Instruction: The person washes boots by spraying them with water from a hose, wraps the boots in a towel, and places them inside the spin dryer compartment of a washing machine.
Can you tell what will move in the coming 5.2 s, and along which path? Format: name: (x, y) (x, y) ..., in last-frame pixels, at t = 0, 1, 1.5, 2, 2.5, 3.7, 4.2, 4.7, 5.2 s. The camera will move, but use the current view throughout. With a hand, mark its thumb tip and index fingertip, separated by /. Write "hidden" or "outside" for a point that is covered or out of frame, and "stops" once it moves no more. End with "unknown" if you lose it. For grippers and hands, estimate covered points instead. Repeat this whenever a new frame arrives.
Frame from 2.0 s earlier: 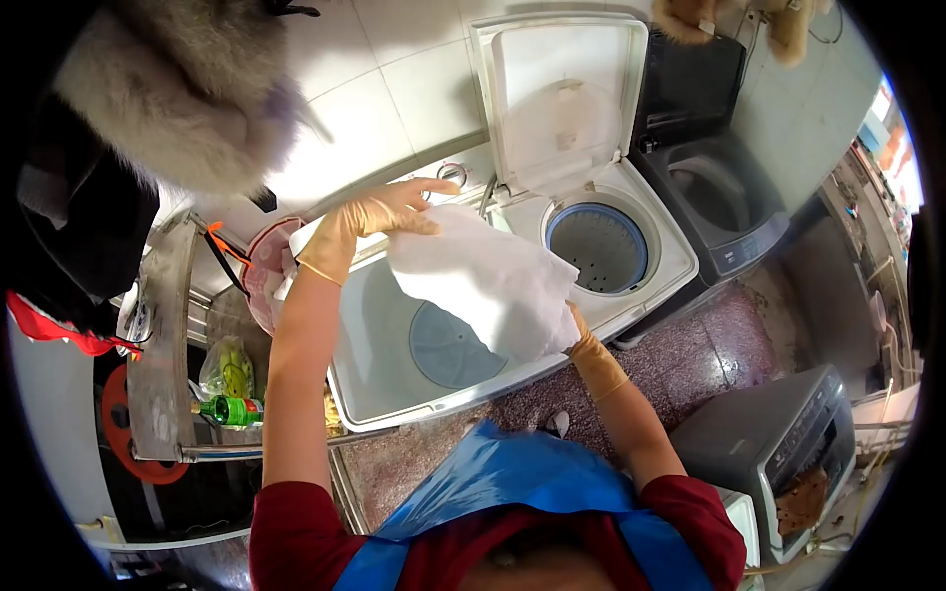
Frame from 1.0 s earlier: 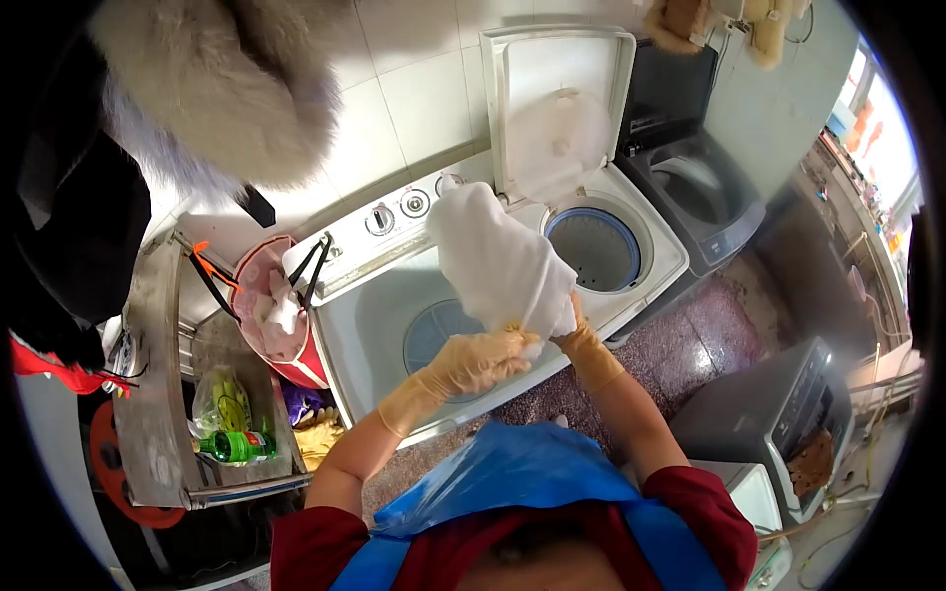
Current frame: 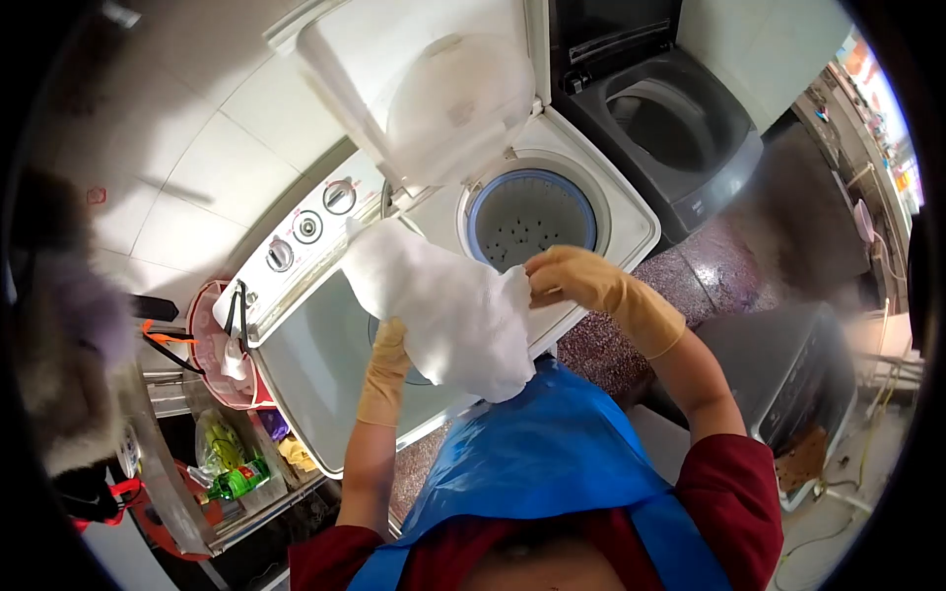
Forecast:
boot bundled in white towel: (443, 310) (529, 213) (509, 246) (511, 241) (537, 258) stops
brown suede boot: (800, 458) (800, 458) (800, 458) (800, 458) (800, 458) (808, 448) (819, 437) (779, 332) (470, 321)
left hand: (397, 310)/(418, 286) (420, 298)/(424, 274) (384, 402)/(386, 392) (394, 387)/(399, 376) (381, 325)/(393, 312) (516, 342)/(521, 320) (529, 392)/(526, 370) (309, 425)/(298, 414) (221, 355)/(214, 349)
right hand: (529, 288)/(517, 286) (545, 213)/(529, 210) (531, 254)/(518, 242) (539, 269)/(520, 247) (669, 241)/(672, 224) (802, 472)/(793, 475) (809, 438)/(820, 425) (770, 347)/(770, 327) (467, 336)/(465, 304)

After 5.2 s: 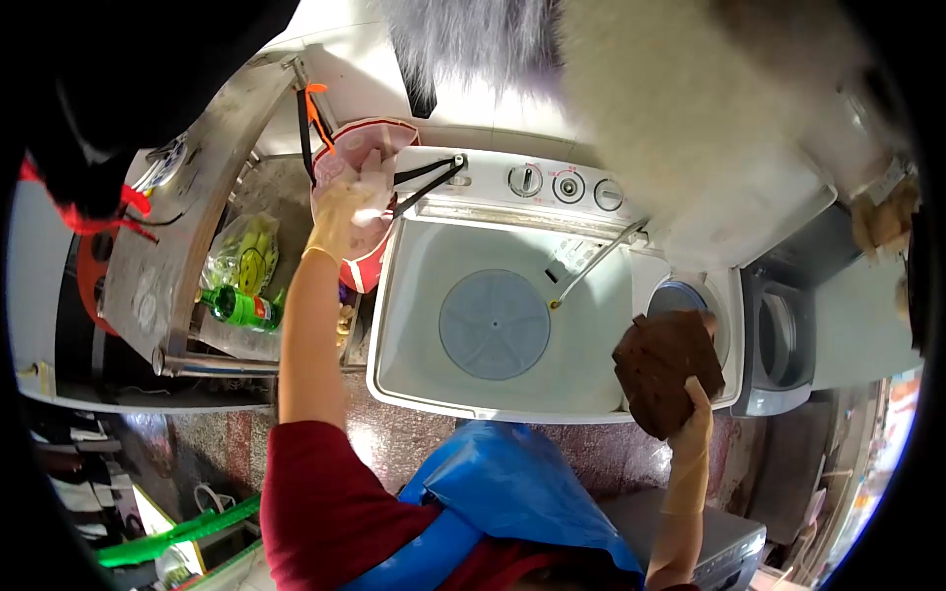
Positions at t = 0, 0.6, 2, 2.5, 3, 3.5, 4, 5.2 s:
brown suede boot: (668, 369) (647, 354) (692, 381) (686, 393) (681, 405) (697, 426) (675, 412) (686, 399)
white towel: (370, 192) (499, 245) (666, 334) (668, 339) (647, 339) (637, 340) (665, 338) (676, 330)
left hand: (369, 190)/(361, 179) (509, 172)/(525, 159) (734, 287)/(737, 278) (746, 296)/(749, 271) (604, 315)/(604, 301) (596, 251)/(579, 237) (542, 279)/(546, 260) (583, 367)/(584, 356)
right hand: (699, 380)/(687, 358) (648, 353)/(645, 331) (666, 350)/(658, 337) (676, 352)/(673, 323) (672, 351)/(668, 326) (691, 375)/(685, 344) (694, 358)/(682, 323) (719, 351)/(710, 308)

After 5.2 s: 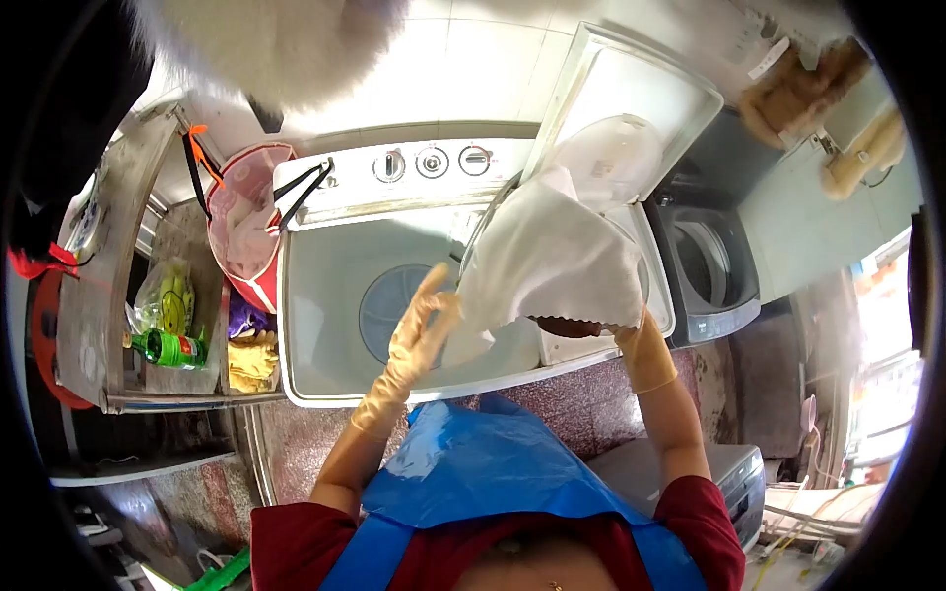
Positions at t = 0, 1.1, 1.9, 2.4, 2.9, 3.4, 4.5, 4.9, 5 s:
brown suede boot: (566, 325) (463, 299) (524, 347) (590, 348) (568, 339) (605, 341) (695, 250) (629, 270) (620, 273)
white towel: (550, 263) (538, 275) (530, 286) (570, 301) (528, 308) (563, 296) (660, 243) (603, 259) (596, 261)
left hand: (461, 322)/(460, 312) (511, 294)/(525, 284) (558, 437)/(569, 432) (539, 292)/(552, 276) (515, 345)/(526, 332) (533, 358)/(552, 340) (435, 310)/(430, 266) (454, 331)/(454, 295) (471, 324)/(473, 289)
right hand: (599, 271)/(579, 231) (502, 282)/(500, 266) (511, 302)/(504, 290) (557, 295)/(549, 287) (535, 303)/(532, 300) (617, 342)/(620, 324) (671, 247)/(665, 226) (611, 260)/(604, 248) (601, 264)/(596, 252)

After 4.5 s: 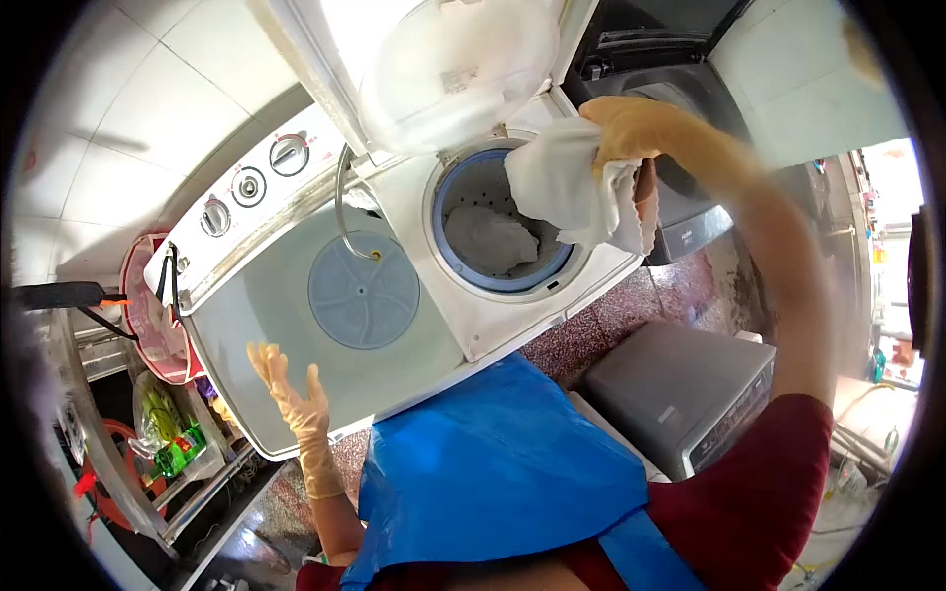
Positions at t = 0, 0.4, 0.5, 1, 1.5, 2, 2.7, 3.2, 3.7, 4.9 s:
boot bundled in white towel: (491, 239) (491, 239) (491, 239) (491, 239) (504, 227) (465, 231) (476, 253) (465, 236) (503, 226) hidden
brown suede boot: (643, 183) (555, 200) (547, 202) (554, 180) (563, 154) (573, 122) (493, 191) (483, 193) (532, 189) hidden
white towel: (576, 185) (514, 195) (509, 195) (518, 175) (594, 142) (540, 166) (506, 212) (500, 213) (541, 221) hidden
white rectangular spin dryer lid: (429, 52) (429, 52) (429, 52) (429, 52) (429, 52) (429, 52) (429, 52) (429, 52) (479, 6) (517, 207)
left hand: (313, 367)/(275, 342) (337, 385)/(315, 355) (349, 374)/(330, 341) (479, 261)/(483, 255) (506, 226)/(502, 225) (492, 252)/(486, 252) (493, 249)/(486, 250) (499, 223)/(492, 216) outside (539, 353)/(556, 315)
right hand: (602, 175)/(590, 135) (529, 188)/(518, 170) (522, 192)/(513, 174) (555, 170)/(530, 158) (648, 152)/(633, 130) (599, 183)/(587, 178) (512, 240)/(511, 234) (485, 217)/(485, 212) (607, 168)/(593, 151) (495, 51)/(494, 48)

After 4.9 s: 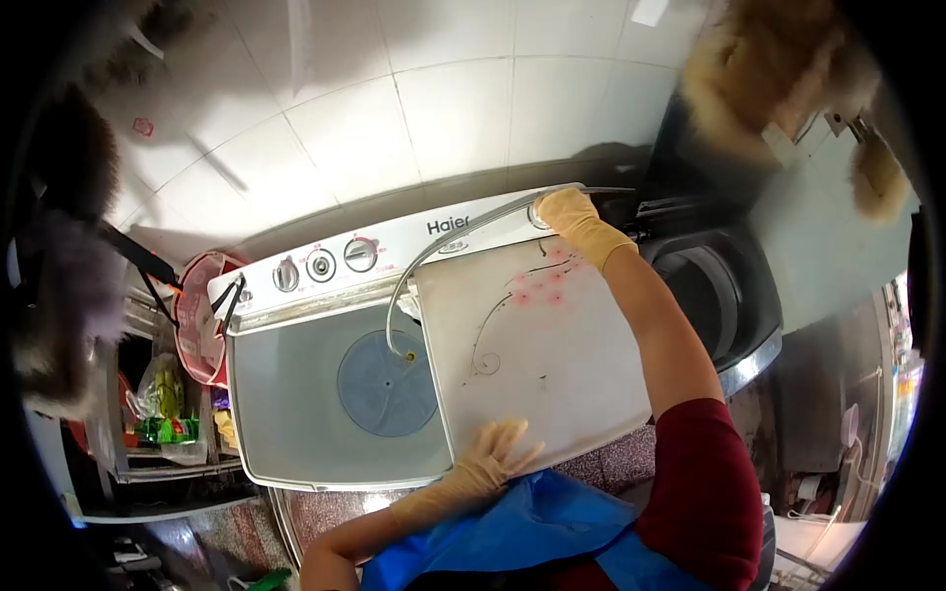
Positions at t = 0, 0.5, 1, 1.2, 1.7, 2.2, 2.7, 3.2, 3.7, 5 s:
white rectangular spin dryer lid: (532, 352) (511, 355) (511, 355) (511, 355) (511, 355) (511, 355) (511, 355) (511, 355) hidden hidden
spin timer knob: (542, 213) (539, 212) (529, 229) (449, 279) hidden hidden hidden hidden hidden hidden
left hand: (515, 475)/(537, 448) (369, 432)/(321, 382) (288, 520)/(235, 507) (231, 545)/(222, 524) outside/(186, 587) unknown
right hand: (546, 210)/(546, 206) (548, 199)/(535, 206) (539, 208)/(519, 201) (398, 339)/(384, 323) outside outside (164, 566)/(163, 566) (159, 529)/(169, 526) (178, 523)/(193, 525) (124, 474)/(128, 469)

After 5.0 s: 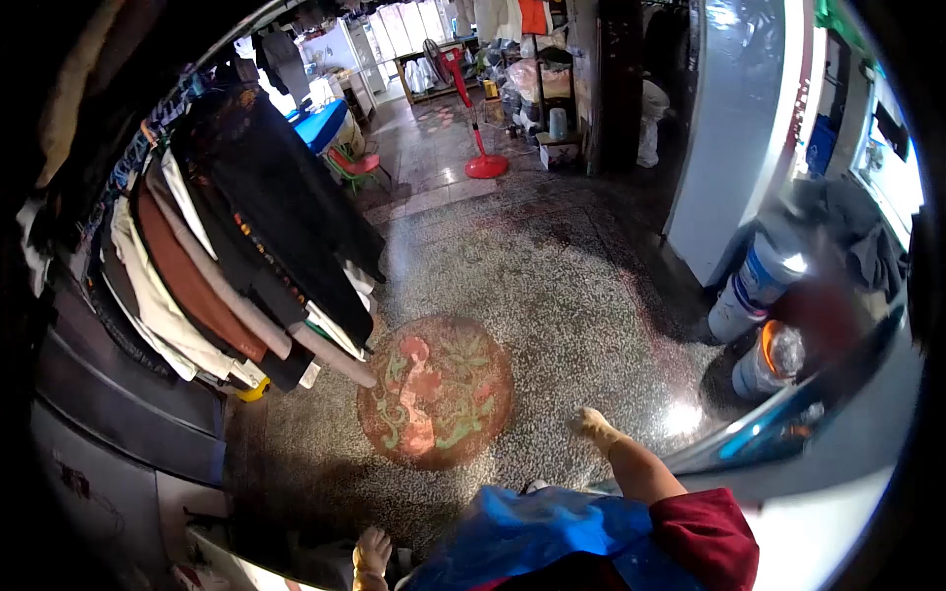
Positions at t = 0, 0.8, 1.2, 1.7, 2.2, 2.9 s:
left hand: (371, 528)/(376, 528) (513, 161)/(511, 164) (539, 172)/(535, 177) (582, 125)/(580, 127) (655, 103)/(655, 107) (659, 111)/(656, 115)
right hand: (564, 422)/(576, 421) (646, 371)/(653, 373) (662, 205)/(662, 209) (663, 169)/(666, 176) (690, 158)/(691, 164) (717, 136)/(719, 142)

